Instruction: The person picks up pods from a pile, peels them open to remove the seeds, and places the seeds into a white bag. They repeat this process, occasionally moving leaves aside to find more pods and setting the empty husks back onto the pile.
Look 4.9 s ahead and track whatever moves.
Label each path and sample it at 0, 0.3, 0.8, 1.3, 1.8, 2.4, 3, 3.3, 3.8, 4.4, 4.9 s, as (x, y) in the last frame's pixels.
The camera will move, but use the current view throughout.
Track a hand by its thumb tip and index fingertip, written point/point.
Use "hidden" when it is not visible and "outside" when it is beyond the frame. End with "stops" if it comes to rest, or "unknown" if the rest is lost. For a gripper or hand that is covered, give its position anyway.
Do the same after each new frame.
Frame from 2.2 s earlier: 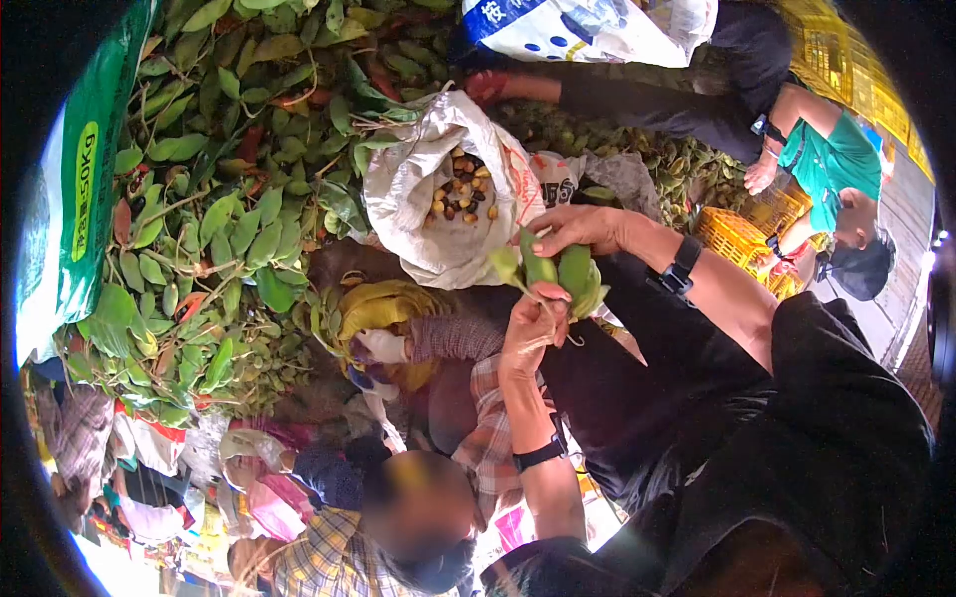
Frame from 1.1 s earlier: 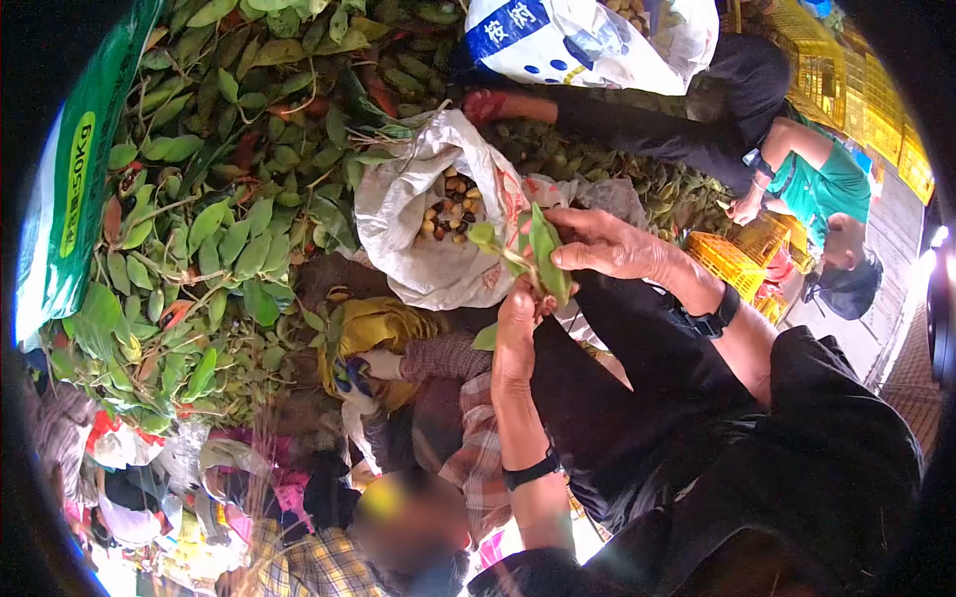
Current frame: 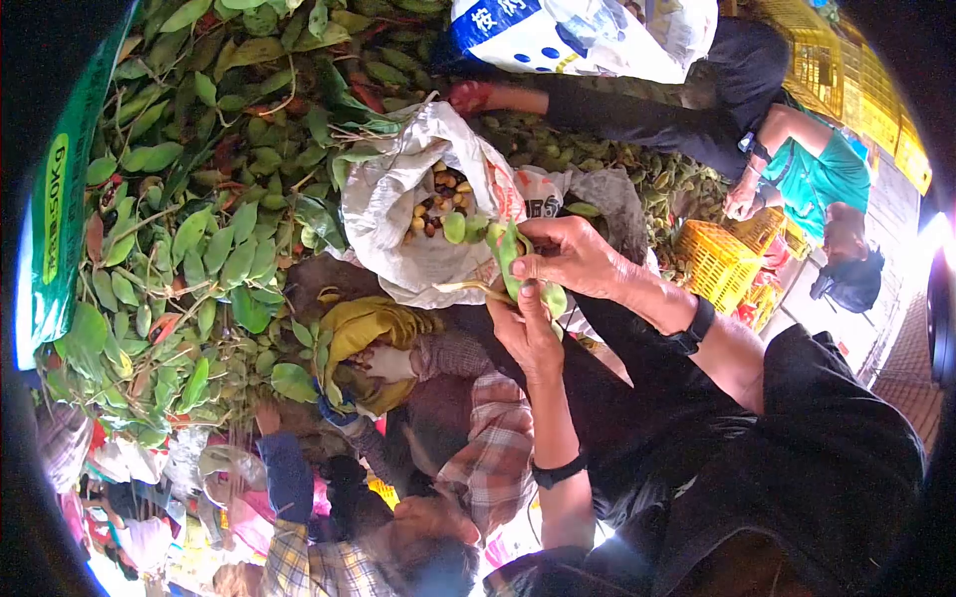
green pod cluster on a pale stem: (505, 263) (476, 267) (478, 251) (448, 263) (458, 270) (491, 308) (472, 274) (474, 268) (471, 266) (474, 274) (463, 275)
left hand: (523, 284)/(512, 271) (461, 286)/(479, 257) (459, 258)/(483, 260) (451, 263)/(464, 278) (476, 270)/(474, 286) (542, 312)/(516, 294) (489, 272)/(484, 262) (506, 278)/(478, 264) (497, 281)/(488, 269) (435, 282)/(461, 264) (451, 265)/(470, 266)
right hand: (514, 274)/(509, 253) (490, 271)/(485, 248) (499, 265)/(484, 212) (463, 262)/(442, 247) (484, 263)/(460, 249) (455, 242)/(476, 243) (493, 267)/(483, 266) (500, 252)/(489, 252) (482, 283)/(483, 269) (482, 272)/(473, 267) (467, 270)/(452, 248)

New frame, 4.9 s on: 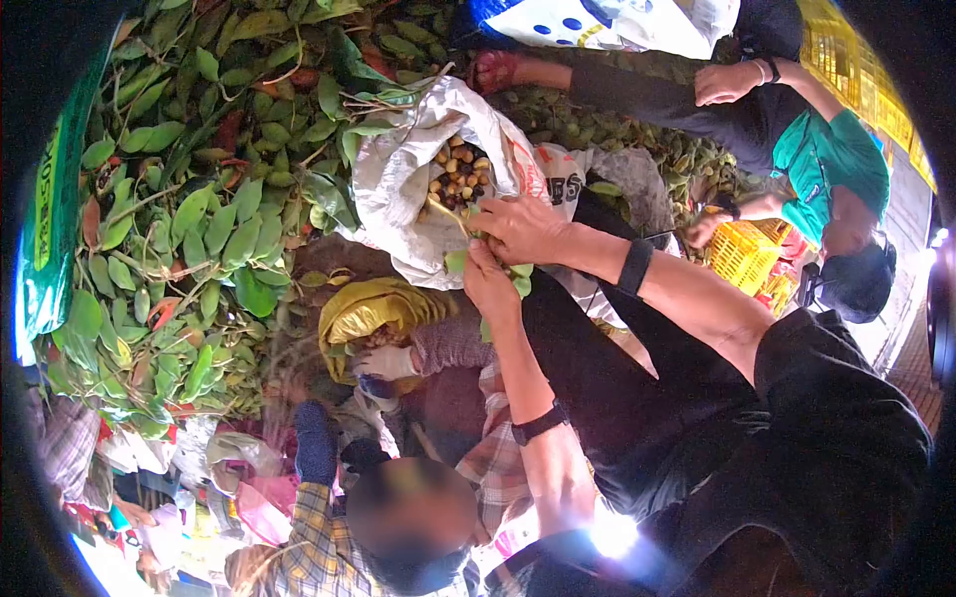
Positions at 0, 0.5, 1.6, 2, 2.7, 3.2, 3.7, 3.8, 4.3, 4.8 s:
green pod cluster on a pale stem: (484, 251) (486, 267) (495, 242) (496, 237) (497, 236) (475, 247) (497, 282) (524, 291) (676, 410) hidden
left hand: (470, 240)/(491, 242) (441, 270)/(462, 257) (514, 240)/(510, 236) (524, 252)/(513, 243) (479, 239)/(493, 232) (482, 242)/(473, 248) (455, 298)/(475, 295) (467, 317)/(493, 314) (660, 477)/(633, 433) unknown
right hand: (488, 245)/(471, 222) (485, 215)/(477, 173) (508, 231)/(498, 220) (507, 240)/(503, 225) (502, 234)/(495, 223) (501, 246)/(496, 227) (535, 212)/(519, 198) (569, 226)/(540, 236) (732, 393)/(687, 317) (859, 391)/(843, 384)

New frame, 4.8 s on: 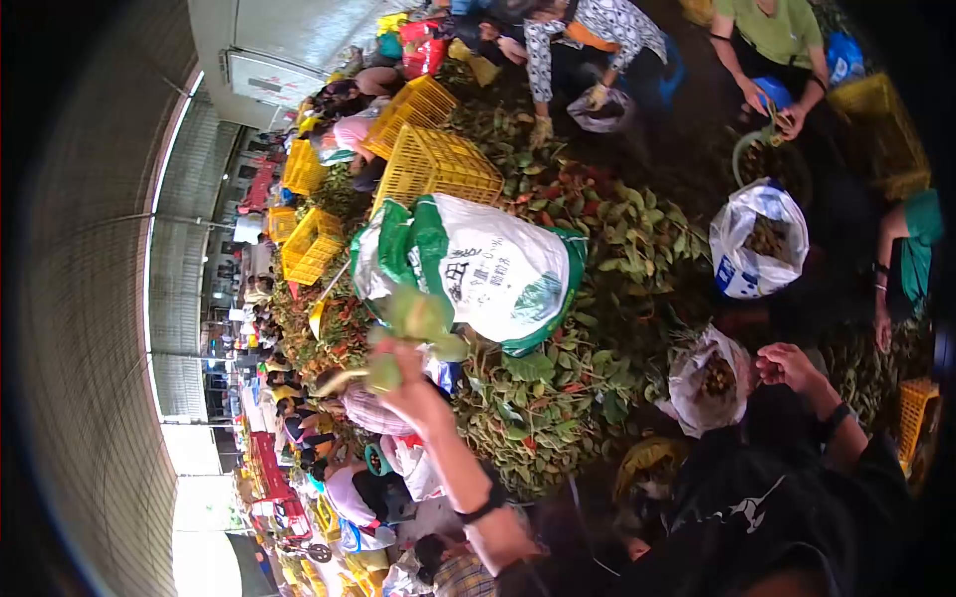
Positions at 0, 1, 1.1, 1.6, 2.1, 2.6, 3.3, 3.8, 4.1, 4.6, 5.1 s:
white seed sack with orange print: (710, 381) (710, 381) (710, 381) (710, 381) (717, 380) (722, 395) (710, 389) stops
bunch of pods with a large dark leaf: (679, 328) (679, 328) (679, 328) (679, 328) (679, 328) (672, 342) (713, 340) (791, 368) (803, 390) (813, 400) (809, 387)
left hand: (396, 347)/(390, 341) (495, 319)/(477, 311) (566, 336)/(557, 323) (653, 345)/(647, 337) (675, 344)/(660, 340) (667, 342)/(663, 343) (708, 359)/(698, 349) (771, 376)/(769, 358) (762, 387)/(764, 377) (773, 378)/(775, 373) (787, 359)/(793, 348)
right hand: (768, 352)/(761, 353) (757, 362)/(754, 364) (740, 367)/(738, 370) (694, 388)/(693, 385) (715, 342)/(711, 327) (733, 392)/(728, 385) (710, 363)/(711, 350) (788, 374)/(788, 373) (812, 393)/(825, 390) (829, 412)/(832, 407) (811, 400)/(820, 403)

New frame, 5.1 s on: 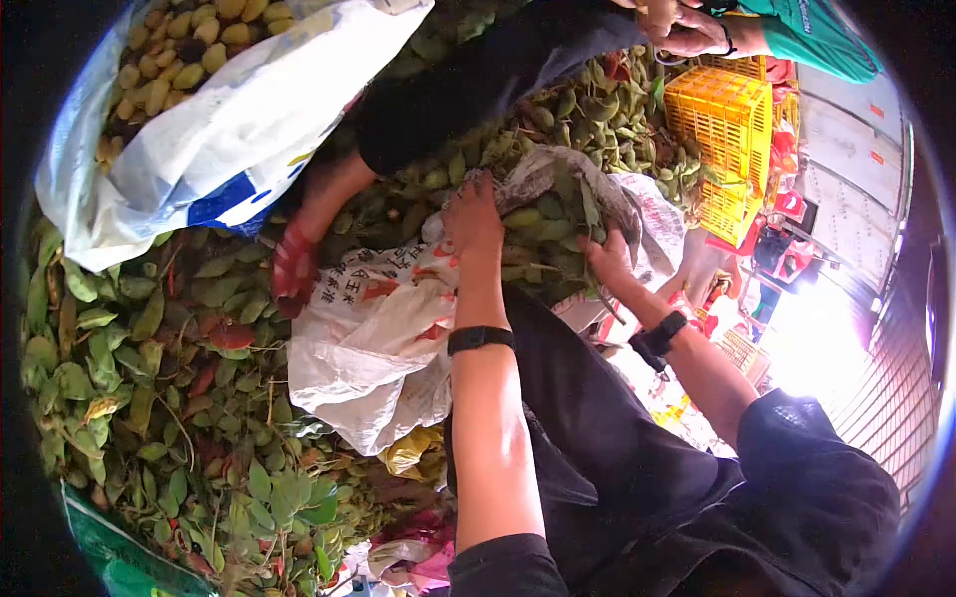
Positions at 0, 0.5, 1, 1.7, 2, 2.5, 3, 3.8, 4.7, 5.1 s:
grayish woven husk sack: (575, 221) (576, 236) (583, 240) (681, 336) (767, 429) (772, 387) (585, 223) (621, 268) (557, 301) (519, 259)
bunch of pods with a large dark leaf: (565, 224) (534, 257) (534, 257) hidden hidden hidden hidden hidden hidden hidden
left hand: (480, 209)/(478, 177) (448, 217)/(444, 213) (466, 230)/(472, 230) (685, 422)/(694, 410) (804, 507)/(805, 480) (798, 419)/(776, 412) (605, 375)/(592, 357) (669, 431)/(662, 425) (433, 513)/(440, 486) (238, 336)/(246, 347)
right hand: (582, 240)/(598, 226) (572, 293)/(557, 265) (574, 324)/(564, 304) (695, 458)/(703, 458) (756, 501)/(760, 495) (744, 448)/(750, 418) (651, 301)/(650, 296) (623, 328)/(613, 304) (549, 342)/(543, 323) (468, 430)/(460, 423)

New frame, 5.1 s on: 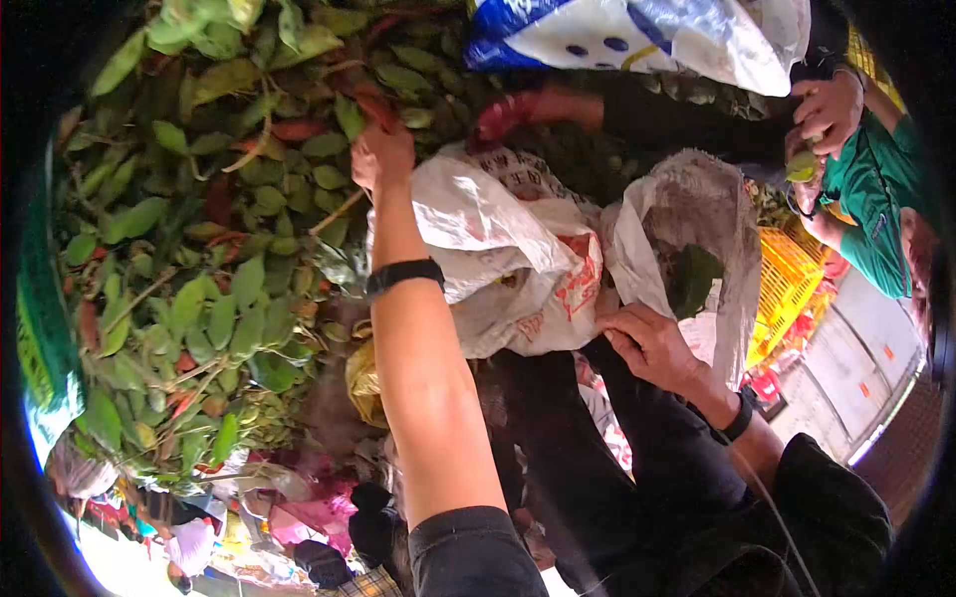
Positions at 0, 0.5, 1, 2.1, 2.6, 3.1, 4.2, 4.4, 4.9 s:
white seed sack with orange print: (496, 254) (496, 254) (496, 254) (496, 254) (482, 259) (497, 266) (476, 269) stops
red pod: (376, 113) (375, 256) (382, 477) hidden hidden hidden hidden hidden hidden
branching stem of green pods: hidden hidden hidden hidden (378, 126) (378, 126) (359, 148) (358, 164) (436, 209)
left hand: (400, 119)/(383, 138) (404, 273)/(387, 253) (433, 482)/(402, 434) unknown
right hand: (614, 334)/(610, 325) (681, 264)/(698, 233) (660, 397)/(663, 368) (682, 490)/(677, 472) (455, 255)/(430, 206) (522, 283)/(497, 263) (359, 150)/(367, 106) (370, 163)/(358, 141) (536, 245)/(468, 173)

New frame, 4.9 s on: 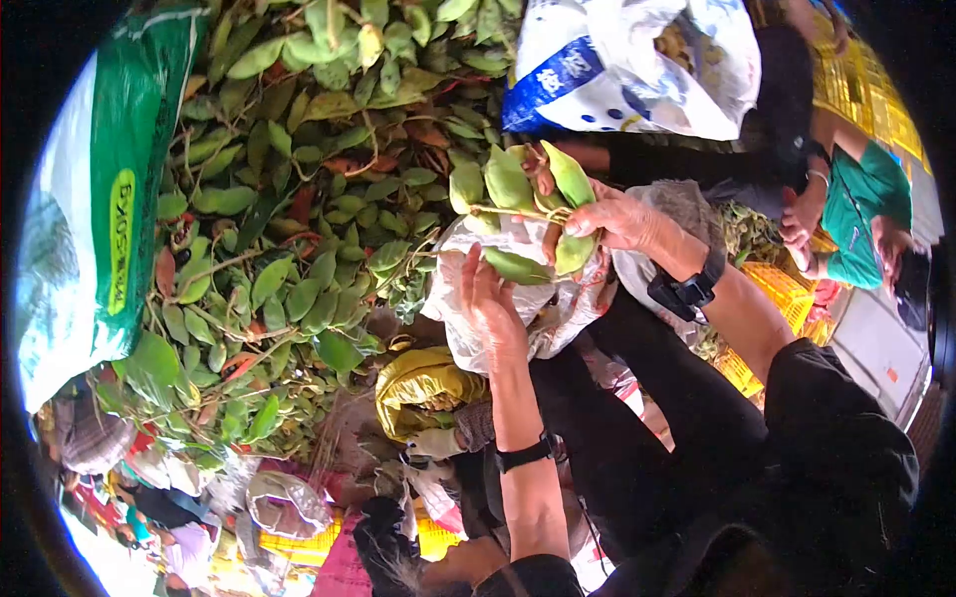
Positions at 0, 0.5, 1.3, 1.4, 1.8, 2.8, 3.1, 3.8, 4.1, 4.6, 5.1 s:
branching stem of green pods: (523, 209) (699, 266) (709, 302) (708, 312) (723, 467) outside outside outside outside hidden hidden
small sprig of green pods: hidden hidden hidden hidden (776, 430) (861, 425) (774, 313) hidden hidden hidden hidden
left hand: (479, 264)/(475, 244) (700, 272)/(639, 202) (711, 290)/(704, 279) (721, 304)/(697, 282) (746, 471)/(659, 401) outside outside outside/(765, 594) unknown
right hand: (574, 227)/(539, 193) (723, 312)/(669, 267) (729, 359)/(691, 315) (732, 376)/(688, 320) (784, 439)/(764, 397) (895, 400)/(891, 366) (759, 332)/(772, 285) outside/(793, 580) unknown

